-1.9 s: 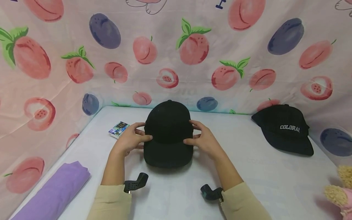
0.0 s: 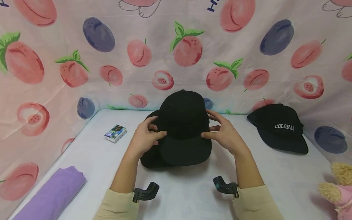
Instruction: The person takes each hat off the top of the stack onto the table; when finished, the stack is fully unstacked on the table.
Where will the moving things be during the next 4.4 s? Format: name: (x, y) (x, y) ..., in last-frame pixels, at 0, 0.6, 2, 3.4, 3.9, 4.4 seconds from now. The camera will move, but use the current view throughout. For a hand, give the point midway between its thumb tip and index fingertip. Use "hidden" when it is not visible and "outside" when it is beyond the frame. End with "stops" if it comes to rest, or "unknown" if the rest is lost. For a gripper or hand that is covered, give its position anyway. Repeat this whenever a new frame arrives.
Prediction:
plain black cap: (184, 126) (193, 127) (205, 127) (214, 129) (217, 129) (221, 128)
left hand: (163, 124) (172, 125) (184, 127) (194, 127) (198, 125) (203, 125)
right hand: (204, 121) (212, 120) (224, 122) (233, 126) (236, 126) (240, 125)

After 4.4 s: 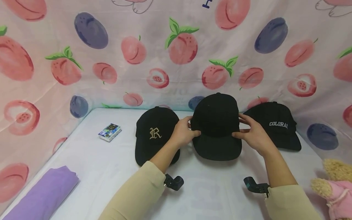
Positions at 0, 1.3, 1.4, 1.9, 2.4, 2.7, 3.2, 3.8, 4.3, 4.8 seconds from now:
plain black cap: (217, 126) (224, 128) (224, 128) (226, 129) stops
left hand: (198, 123) (207, 126) (207, 126) (209, 128) stops
right hand: (235, 123) (243, 127) (243, 128) (240, 128) (237, 128) (237, 127) (236, 127) (237, 126) (238, 126) (240, 125)

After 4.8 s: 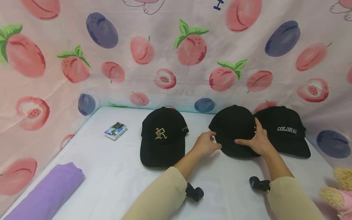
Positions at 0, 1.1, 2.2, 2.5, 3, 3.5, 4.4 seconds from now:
plain black cap: (234, 130) (238, 128) (241, 126) (241, 126) stops
left hand: (219, 140) (223, 151) (212, 139) (206, 133) (197, 126) (184, 122) (172, 120)
right hand: (247, 128) (251, 126) (255, 125) (255, 125) (257, 125) (258, 126) (253, 127)

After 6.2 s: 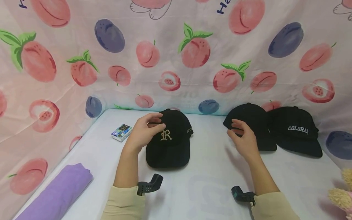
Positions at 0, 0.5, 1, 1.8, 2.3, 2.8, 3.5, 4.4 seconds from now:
left hand: (164, 120) (161, 121) (158, 123) (152, 125) (151, 129) (154, 132) (155, 136) (152, 134)
right hand: (231, 124) (223, 125) (217, 127) (209, 131) (201, 133) (195, 135) (186, 137) (180, 135)

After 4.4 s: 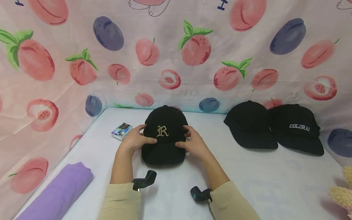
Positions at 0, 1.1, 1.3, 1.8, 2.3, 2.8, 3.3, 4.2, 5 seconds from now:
black cap with gold R: (164, 134) (167, 127) (167, 126) (169, 125) (170, 124) (172, 122) (175, 120) (181, 118) (187, 118)
left hand: (152, 133) (155, 125) (155, 125) (156, 122) (156, 121) (158, 119) (161, 118) (167, 116) (173, 117)
right hand: (180, 134) (183, 127) (184, 126) (186, 125) (186, 124) (189, 122) (193, 120) (199, 117) (205, 116)

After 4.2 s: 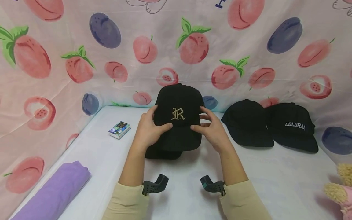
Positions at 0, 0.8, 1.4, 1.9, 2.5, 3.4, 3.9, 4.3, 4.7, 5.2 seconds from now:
black cap with gold R: (179, 117) (185, 117) (188, 117) (191, 119) (193, 120) (197, 121) (200, 123) (202, 124) (203, 125) (206, 127)
left hand: (165, 115) (171, 115) (174, 115) (176, 117) (179, 117) (183, 121) (186, 121) (188, 122) (189, 123) (192, 126)
right hand: (197, 116) (203, 115) (206, 115) (209, 116) (211, 116) (215, 118) (217, 119) (220, 120) (220, 121) (223, 124)

